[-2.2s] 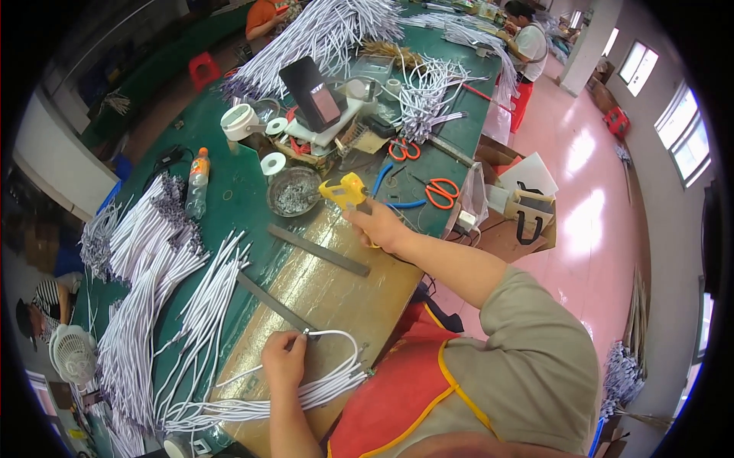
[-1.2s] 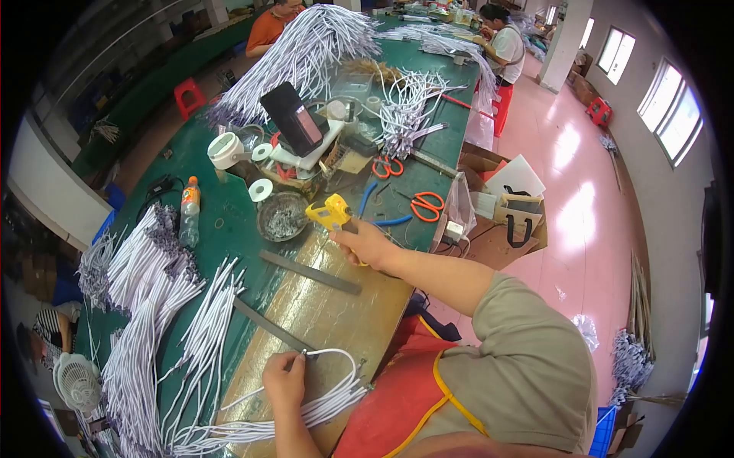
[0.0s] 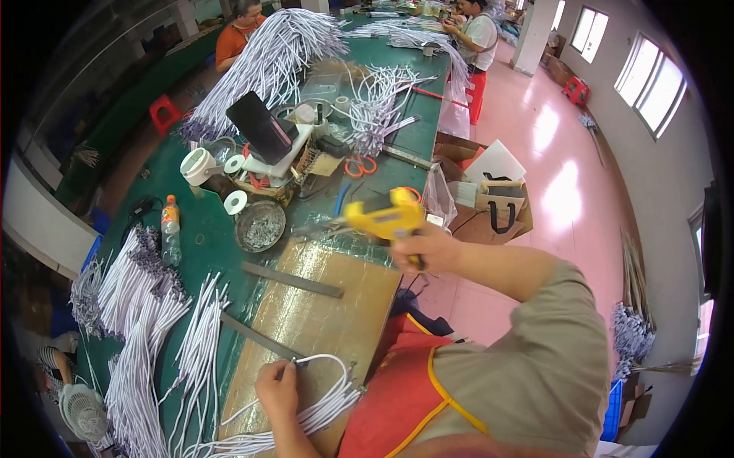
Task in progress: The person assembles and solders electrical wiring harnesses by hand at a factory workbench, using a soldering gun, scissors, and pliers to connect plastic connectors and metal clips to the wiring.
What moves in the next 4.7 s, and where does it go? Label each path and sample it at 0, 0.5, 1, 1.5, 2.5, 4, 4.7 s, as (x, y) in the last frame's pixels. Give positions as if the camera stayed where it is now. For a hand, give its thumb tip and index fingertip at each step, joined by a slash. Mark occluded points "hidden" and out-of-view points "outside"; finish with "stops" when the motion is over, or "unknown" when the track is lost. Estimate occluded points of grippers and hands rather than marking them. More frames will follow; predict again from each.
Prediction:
yellow soldering gun: (384, 220) (357, 245) (323, 256) (333, 282) stops
right hand: (397, 247)/(383, 243) (369, 273)/(346, 267) (337, 281)/(316, 281) (345, 305)/(325, 303) (344, 304)/(323, 302) (339, 308)/(321, 304) (338, 309)/(320, 306)

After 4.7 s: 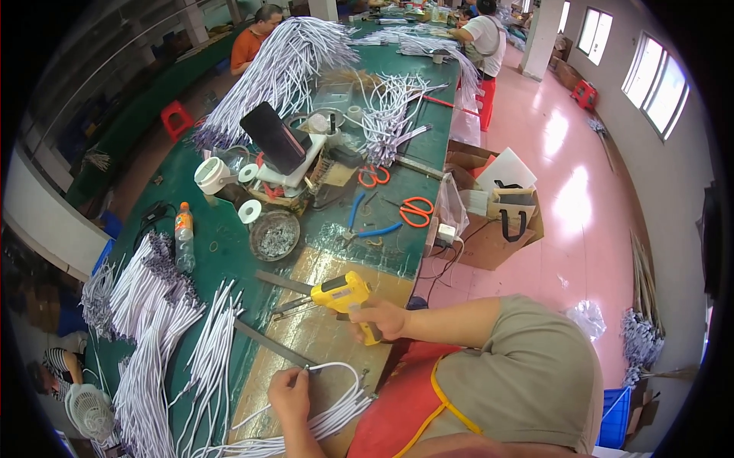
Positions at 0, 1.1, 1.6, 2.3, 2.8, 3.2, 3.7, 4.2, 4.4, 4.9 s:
yellow soldering gun: (341, 293) (330, 296) (329, 297) (334, 295) (350, 292) (367, 295) (388, 319) (383, 317) stops
right hand: (351, 317)/(333, 315) (341, 320)/(329, 319) (339, 321)/(335, 323) (346, 319)/(336, 321) (360, 315)/(356, 319) (378, 327)/(354, 311) (399, 348)/(378, 334) (397, 343)/(380, 336) (394, 339)/(381, 335) (393, 338)/(387, 337)

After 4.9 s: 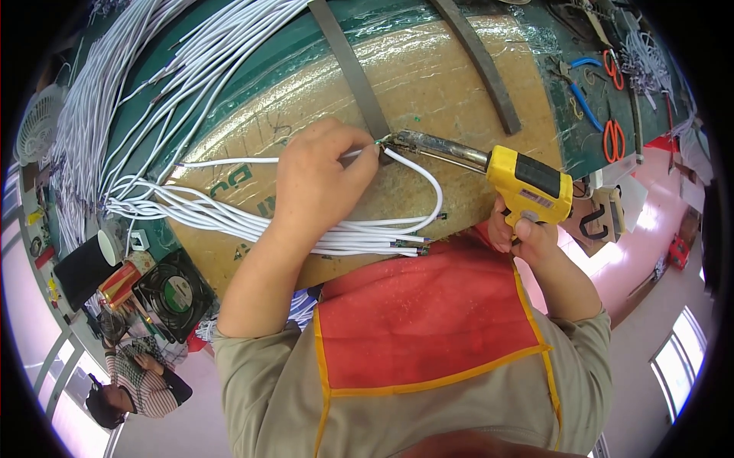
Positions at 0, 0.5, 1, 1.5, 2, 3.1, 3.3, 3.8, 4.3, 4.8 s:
yellow soldering gun: (528, 183) (527, 182) (529, 174) (527, 172) (534, 172) (557, 165) (560, 165) (587, 157) (576, 154) (588, 147)
short white wire: (273, 160) (272, 160) (273, 160) (273, 159) (273, 159) (271, 160) (271, 161) (333, 124) (299, 133) (299, 133)
long white cable with small circuit board: (439, 191) (439, 191) (439, 191) (439, 191) (439, 191) (439, 191) (439, 191) (439, 191) (428, 180) (428, 163)
left hand: (369, 150)/(362, 146) (369, 149)/(362, 146) (369, 149)/(362, 146) (368, 149)/(361, 146) (369, 148)/(363, 145) (367, 147)/(359, 144) (368, 147)/(360, 142) (347, 141)/(338, 122) (430, 161)/(394, 153) (432, 168)/(402, 160)
right hand: (521, 229)/(496, 203) (521, 229)/(499, 208) (528, 218)/(494, 191) (527, 215)/(497, 197) (532, 216)/(493, 186) (537, 205)/(505, 156) (537, 204)/(506, 153) (561, 183)/(533, 131) (540, 171)/(533, 126) (555, 164)/(528, 124)

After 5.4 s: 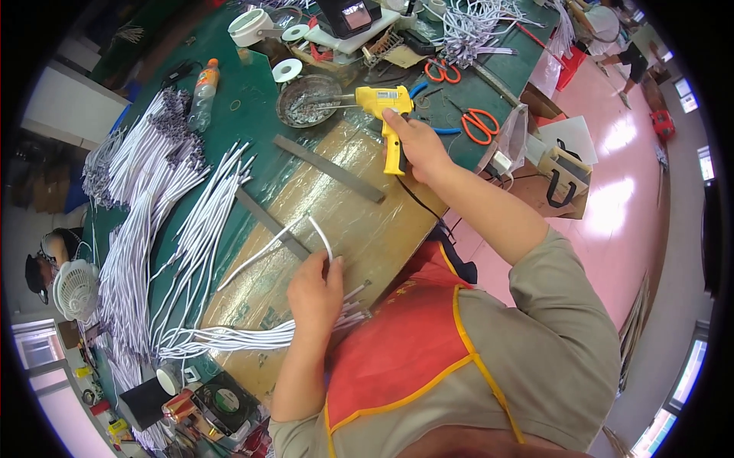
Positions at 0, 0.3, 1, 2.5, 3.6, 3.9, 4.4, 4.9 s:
short white wire: (264, 251) (259, 247) (302, 259) (316, 178) (314, 178) (313, 179) (318, 170) (308, 174)
long white cable with small circuit board: (330, 256) (302, 262) (336, 297) (253, 256) (239, 253) stops
left hand: (340, 264)/(328, 259) (300, 270)/(298, 260) (328, 305)/(332, 291) (246, 264)/(246, 259) (229, 248)/(224, 240) (220, 202)/(215, 197) (219, 167)/(216, 161) (194, 167)/(191, 164)
right hand: (387, 112)/(386, 132) (369, 119)/(378, 136) (315, 266)/(335, 265) (314, 204)/(330, 213) (310, 239)/(302, 232) (310, 243)/(303, 238) (305, 248)/(300, 243) (298, 247)/(291, 243)

